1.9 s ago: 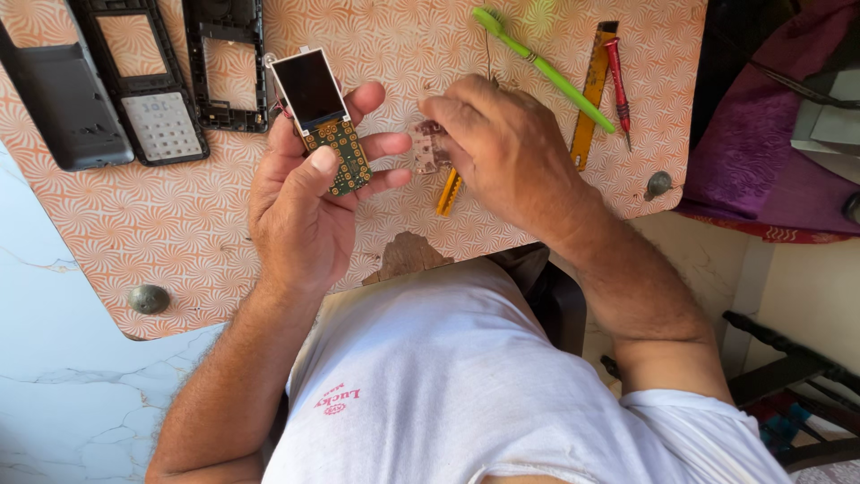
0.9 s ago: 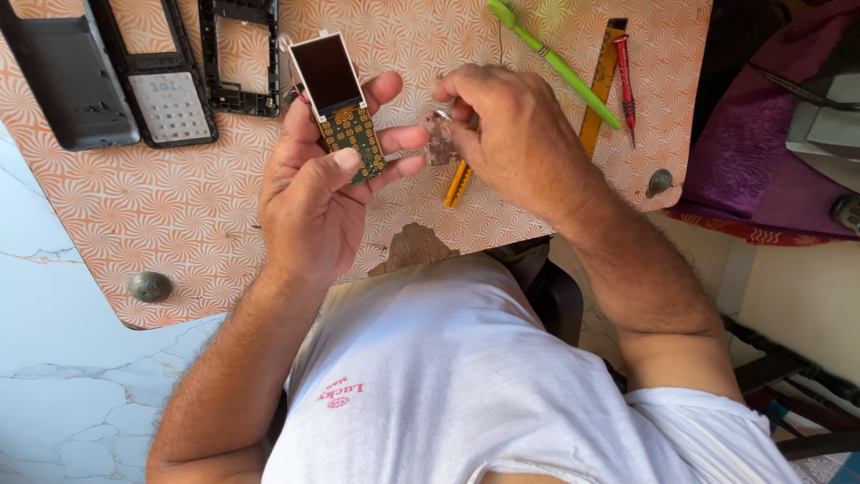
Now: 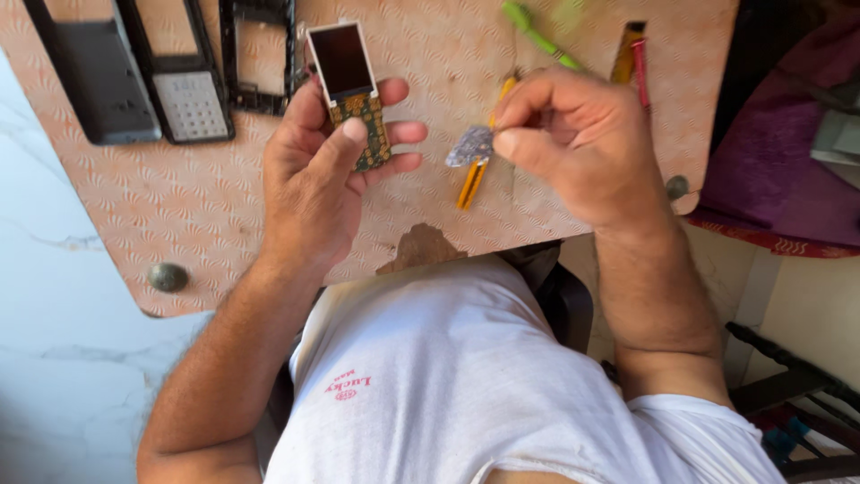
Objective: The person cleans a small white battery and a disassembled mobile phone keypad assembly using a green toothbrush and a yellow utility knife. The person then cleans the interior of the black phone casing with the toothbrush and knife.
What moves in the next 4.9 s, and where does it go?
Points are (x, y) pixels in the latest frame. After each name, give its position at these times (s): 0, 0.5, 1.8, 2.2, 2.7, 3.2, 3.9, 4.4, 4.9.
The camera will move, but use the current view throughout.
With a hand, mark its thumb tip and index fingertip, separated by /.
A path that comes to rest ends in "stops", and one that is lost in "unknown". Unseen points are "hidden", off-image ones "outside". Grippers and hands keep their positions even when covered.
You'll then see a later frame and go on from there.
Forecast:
phone circuit board with screen: (351, 97) (363, 105) (378, 104) (387, 104) (409, 115) (417, 121) (424, 128) stops
shiny white keypad dome sheet: (470, 147) (459, 86) (473, 124) (475, 129) (454, 163) (447, 158) (442, 167) stops
left hand: (356, 125)/(357, 71) (371, 133)/(375, 87) (377, 135)/(393, 84) (369, 143)/(398, 82) (394, 148)/(418, 100) (395, 160)/(425, 109) (399, 166)/(433, 121) (398, 163)/(433, 121) (399, 173)/(434, 126)
right hand: (506, 140)/(509, 126) (480, 98)/(504, 70) (485, 132)/(493, 151) (485, 143)/(499, 149) (476, 156)/(481, 129) (476, 146)/(477, 126) (466, 154)/(487, 125) (470, 150)/(492, 118) (468, 153)/(497, 134)

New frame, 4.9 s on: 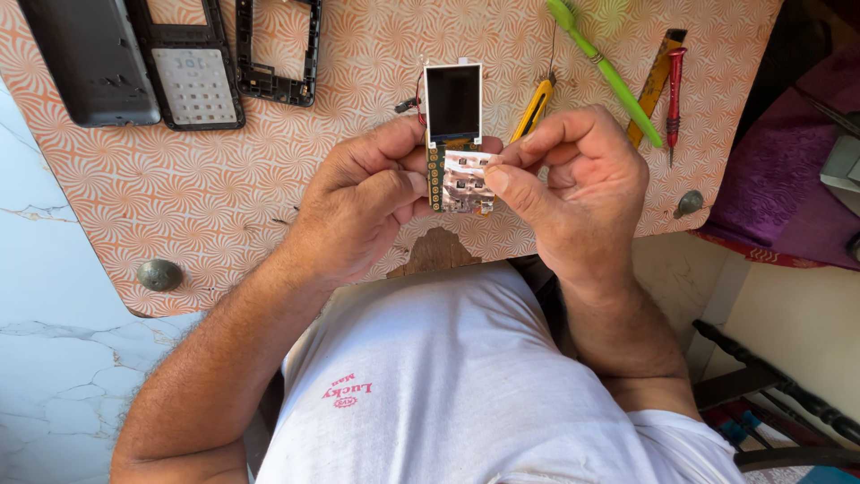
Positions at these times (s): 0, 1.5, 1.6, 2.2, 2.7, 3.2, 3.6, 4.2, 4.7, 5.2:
left hand: (420, 184)/(463, 137) (431, 190)/(470, 143) (430, 191)/(469, 144) (426, 193)/(470, 143) (425, 188)/(467, 137) (426, 196)/(467, 137) (430, 194)/(469, 140) (429, 196)/(471, 139) (430, 193)/(479, 126) (430, 182)/(483, 122)

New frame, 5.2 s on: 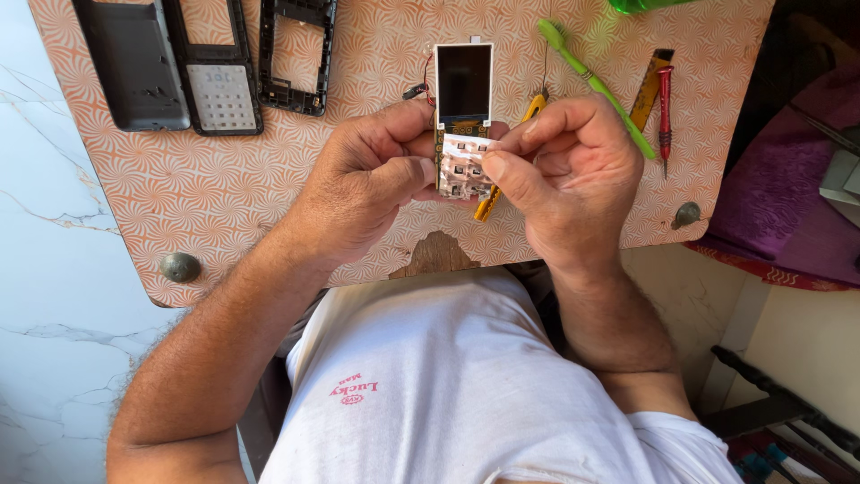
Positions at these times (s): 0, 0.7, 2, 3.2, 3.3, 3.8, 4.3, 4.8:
phone circuit board with screen: (462, 120) (465, 96) (371, 86) outside outside outside outside outside
shiny white keypad dome sheet: (466, 167) (466, 146) hidden (504, 17) (505, 33) (470, 42) (475, 59) (467, 59)
left hand: (430, 176)/(480, 119) (429, 155)/(483, 97) (375, 113)/(406, 56) (415, 62)/outside (424, 62)/outside (406, 52)/outside (415, 38)/outside (412, 63)/outside
right hand: (495, 156)/(531, 142) (500, 132)/(539, 114) unknown

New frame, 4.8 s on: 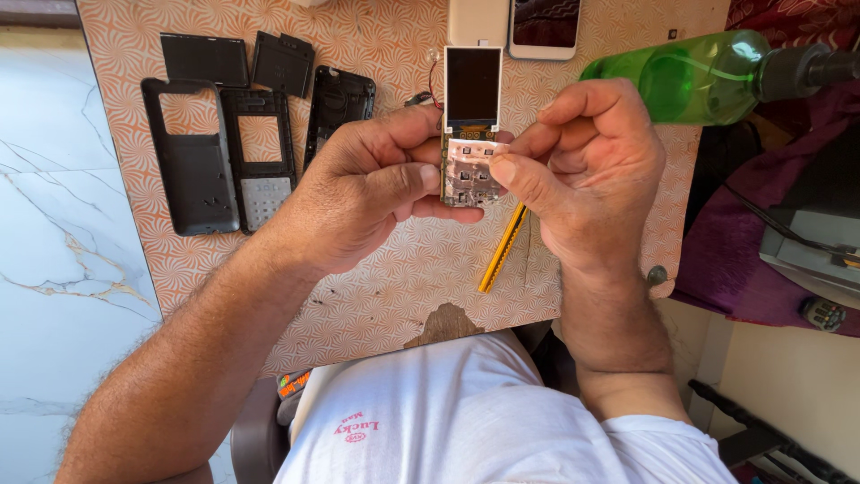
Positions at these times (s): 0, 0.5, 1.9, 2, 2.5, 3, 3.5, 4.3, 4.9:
right hand: (504, 157)/(554, 122) (505, 157)/(552, 123) (501, 154)/(546, 123) (501, 154)/(546, 123) (500, 155)/(545, 124) (495, 155)/(541, 125) (487, 153)/(531, 119) (485, 152)/(530, 120) (481, 148)/(526, 119)

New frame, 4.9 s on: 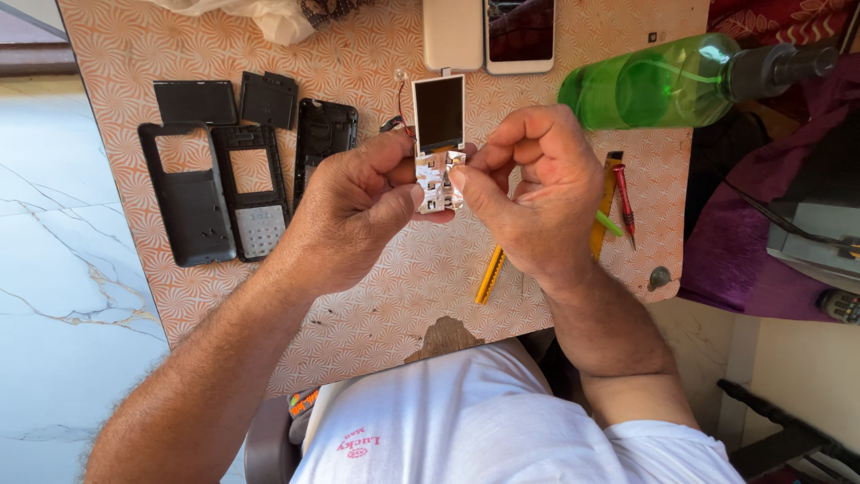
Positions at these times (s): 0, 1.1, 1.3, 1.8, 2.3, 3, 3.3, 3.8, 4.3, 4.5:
left hand: (420, 190)/(456, 152) (423, 189)/(456, 149) (421, 189)/(455, 152) (421, 191)/(456, 152) (400, 204)/(453, 149) (416, 206)/(456, 147) (401, 219)/(457, 148) (416, 212)/(456, 146) (415, 205)/(456, 149) (414, 204)/(455, 150)
right hand: (459, 167)/(498, 137) (455, 165)/(495, 140) (456, 163)/(495, 139) (454, 167)/(497, 145) stops

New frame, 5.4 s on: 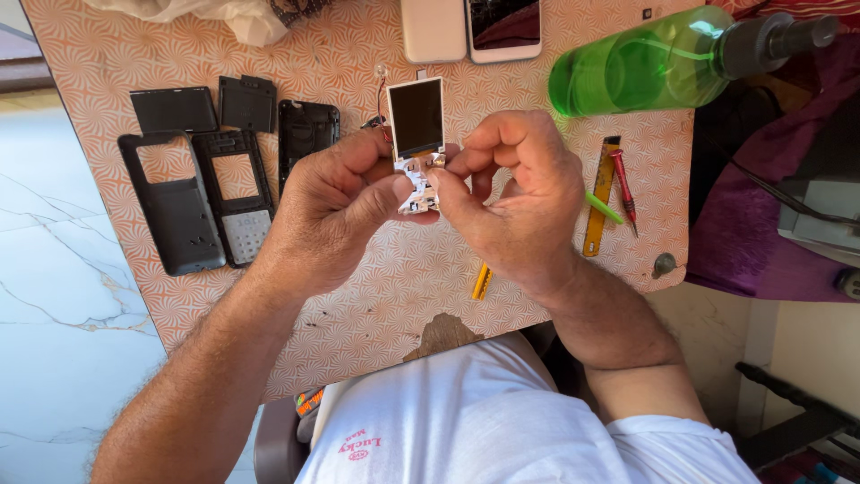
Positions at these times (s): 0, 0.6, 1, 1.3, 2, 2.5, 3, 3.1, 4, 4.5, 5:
phone circuit board with screen: (421, 148) (417, 144) (397, 126) (396, 126) (399, 130) (393, 127) (396, 129) (395, 128) (380, 114) (382, 116) (390, 116)
shiny white keypad dome sheet: (422, 184) (420, 180) (410, 170) (411, 167) (408, 175) (405, 169) (405, 170) (406, 166) (394, 152) (396, 152) (403, 147)
left hand: (407, 182)/(433, 146) (405, 177)/(425, 137) (389, 157)/(413, 115) (390, 158)/(414, 113) (392, 155)/(413, 124) (384, 145)/(406, 112) (387, 146)/(410, 116) (386, 146)/(409, 116) (388, 186)/(399, 104) (378, 160)/(395, 110) (382, 160)/(401, 112)
right hand: (438, 167)/(477, 137) (433, 165)/(477, 143) (448, 143)/(474, 123) (445, 151)/(447, 137) (420, 151)/(420, 153) (422, 140)/(417, 152) (415, 145)/(413, 154) (426, 138)/(418, 154) (427, 176)/(410, 145) (406, 181)/(404, 137) (395, 185)/(399, 148)

